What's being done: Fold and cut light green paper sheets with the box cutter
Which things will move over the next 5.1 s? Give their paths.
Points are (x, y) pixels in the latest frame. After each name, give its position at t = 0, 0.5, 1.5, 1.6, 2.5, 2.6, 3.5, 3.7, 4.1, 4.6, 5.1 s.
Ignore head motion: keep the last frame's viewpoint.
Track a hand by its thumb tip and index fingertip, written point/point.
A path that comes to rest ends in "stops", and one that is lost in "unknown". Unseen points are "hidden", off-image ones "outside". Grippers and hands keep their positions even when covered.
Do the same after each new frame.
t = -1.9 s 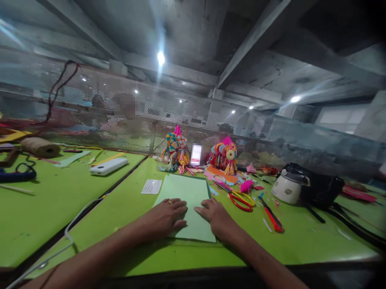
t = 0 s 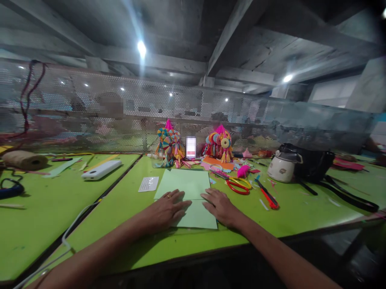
red and black box cutter: (267, 195) (267, 195) (263, 191) (265, 190) (226, 185) (221, 182) (220, 190) (220, 193) (222, 194) (223, 195) (224, 197)
smaller light green paper sheet: (185, 185) (185, 184) (187, 183) (189, 181) (193, 182) stops
left hand: (184, 212)/(192, 203) (188, 213)/(195, 202) (190, 207)/(191, 201) (191, 198)/(190, 196) (191, 197)/(190, 186) (190, 197)/(190, 186) (190, 197)/(192, 182) (190, 196)/(196, 175) (191, 196)/(198, 192) stops
right hand: (204, 204)/(201, 196) (204, 205)/(200, 197) (261, 194)/(263, 191) (261, 192)/(266, 193) (229, 190)/(228, 190) (224, 188)/(225, 191) (225, 195)/(220, 193) (229, 198)/(223, 196) (230, 202)/(220, 194) stops

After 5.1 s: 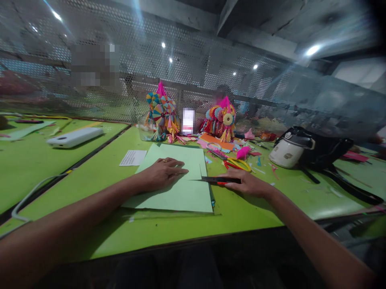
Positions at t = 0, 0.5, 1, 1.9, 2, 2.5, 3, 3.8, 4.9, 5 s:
red and black box cutter: (220, 181) (219, 182) (215, 182) (219, 182) (218, 182) (216, 186) (212, 186) (203, 186) (198, 187) (197, 187)
left hand: (180, 175)/(188, 172) (181, 176)/(188, 172) (181, 176)/(188, 173) (164, 171)/(169, 172) (164, 173)/(169, 173) (165, 178)/(169, 173) (165, 178)/(170, 173) (165, 178)/(169, 173) (163, 175)/(169, 174) (163, 176)/(169, 173)
right hand: (225, 185)/(216, 178) (222, 186)/(213, 180) (216, 186)/(208, 179) (217, 186)/(210, 180) (217, 186)/(210, 181) (219, 191)/(211, 183) (214, 191)/(206, 185) (207, 191)/(200, 185) (198, 190)/(191, 184) (197, 190)/(190, 184)

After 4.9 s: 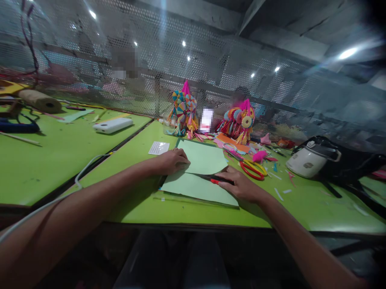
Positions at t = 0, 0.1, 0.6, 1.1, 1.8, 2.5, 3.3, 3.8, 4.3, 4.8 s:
red and black box cutter: (218, 180) (217, 180) (214, 180) (215, 180) (213, 179) (207, 180) (222, 186) (202, 181) (197, 179) (216, 185)
left hand: (186, 166)/(190, 165) (186, 166)/(190, 165) (186, 167)/(191, 165) (176, 161)/(179, 163) (179, 166)/(183, 166) (179, 166)/(183, 166) (170, 165)/(180, 167) (176, 166)/(180, 167) (177, 166)/(180, 167) (182, 172)/(179, 168)
right hand: (219, 183)/(211, 177) (218, 183)/(211, 177) (215, 182)/(208, 177) (216, 183)/(209, 177) (212, 181)/(206, 178) (210, 184)/(204, 177) (227, 189)/(217, 184) (207, 184)/(200, 179) (200, 182)/(193, 177) (226, 191)/(216, 181)

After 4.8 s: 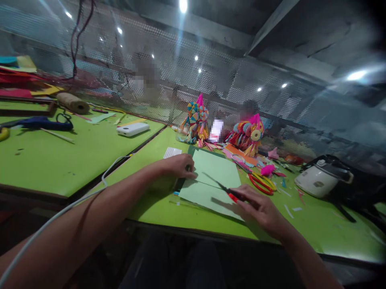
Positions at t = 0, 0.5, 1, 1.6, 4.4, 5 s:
red and black box cutter: (230, 193) (258, 182) (277, 190) stops
smaller light green paper sheet: (216, 169) (217, 169) (215, 161) (215, 161) (216, 168) (214, 162)
light green paper strip: hidden hidden (217, 177) (218, 170) (236, 148) (246, 153)
left hand: (194, 178)/(191, 174) (203, 179)/(197, 178) (201, 171)/(196, 174) (197, 175)/(199, 161) (187, 173)/(198, 173) (195, 162)/(195, 166)
right hand: (239, 200)/(229, 189) (255, 187)/(253, 182) (233, 180)/(232, 186) (233, 175)/(244, 179) (244, 157)/(237, 156) (224, 183)/(220, 174)

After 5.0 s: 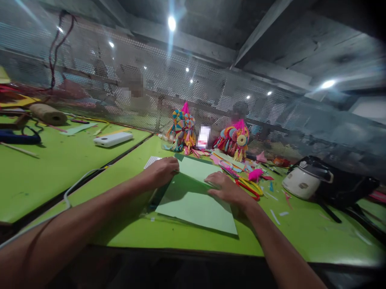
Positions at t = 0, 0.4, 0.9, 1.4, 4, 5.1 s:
smaller light green paper sheet: (196, 171) (198, 169) (186, 160) (172, 135) (186, 179) (184, 181)
larger light green paper sheet: (197, 208) (197, 208) (197, 208) hidden (190, 201) (190, 201)
left hand: (177, 172)/(178, 176) (178, 166)/(178, 167) (164, 154)/(168, 153) (150, 140)/(153, 139) (166, 181)/(173, 179) unknown
right hand: (208, 193)/(204, 184) (212, 183)/(211, 187) (220, 220)/(212, 193) unknown

